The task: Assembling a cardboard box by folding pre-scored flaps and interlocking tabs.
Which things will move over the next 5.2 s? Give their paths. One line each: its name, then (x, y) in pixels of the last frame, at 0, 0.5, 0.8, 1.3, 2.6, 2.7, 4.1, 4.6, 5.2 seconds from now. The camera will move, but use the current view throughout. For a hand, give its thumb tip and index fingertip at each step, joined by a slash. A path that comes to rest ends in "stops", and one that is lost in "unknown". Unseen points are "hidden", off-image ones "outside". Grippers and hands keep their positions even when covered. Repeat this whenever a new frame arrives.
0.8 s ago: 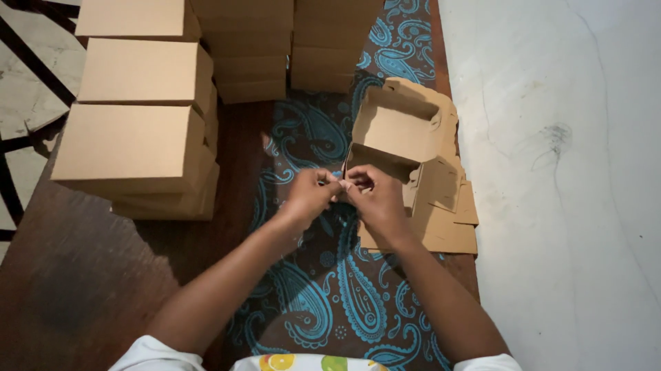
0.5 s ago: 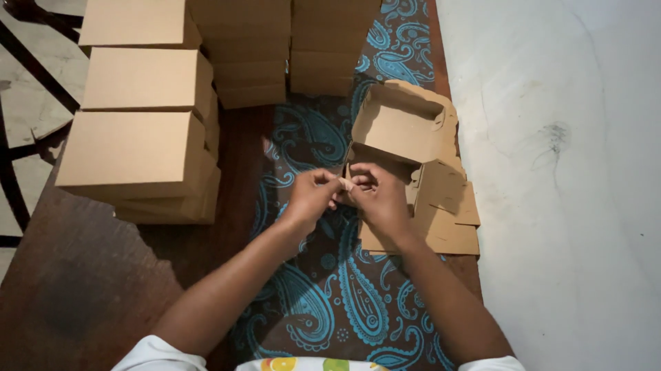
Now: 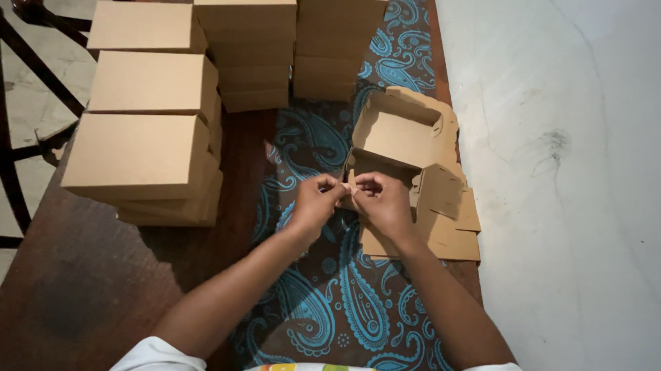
brown cardboard box with scalloped hinged lid: (390, 162) (391, 162) (387, 163) (386, 163) (380, 169) (388, 173) (368, 168) (363, 162) (350, 170)
left hand: (346, 186)/(344, 189) (348, 185)/(347, 189) (348, 189)/(344, 192) (343, 189)/(341, 193) (338, 203)/(334, 206) (338, 201)/(336, 199) (317, 198)/(317, 198) (311, 191)/(310, 193) (320, 186)/(312, 187)
right hand: (353, 193)/(352, 180) (351, 192)/(353, 179) (355, 191)/(351, 175) (347, 199)/(350, 185) (342, 205)/(344, 191) (348, 199)/(350, 187) (427, 163)/(436, 164) (410, 156)/(418, 134) (388, 175)/(390, 148)

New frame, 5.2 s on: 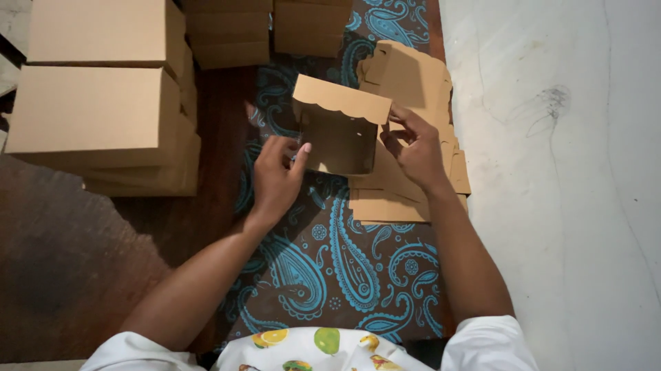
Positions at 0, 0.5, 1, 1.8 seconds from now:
left hand: (308, 146)/(299, 148) (313, 149)/(303, 149) (328, 168)/(303, 142) (310, 163)/(302, 118)
right hand: (380, 135)/(383, 104) (389, 122)/(389, 111) (380, 136)/(378, 117) (373, 161)/(365, 121)

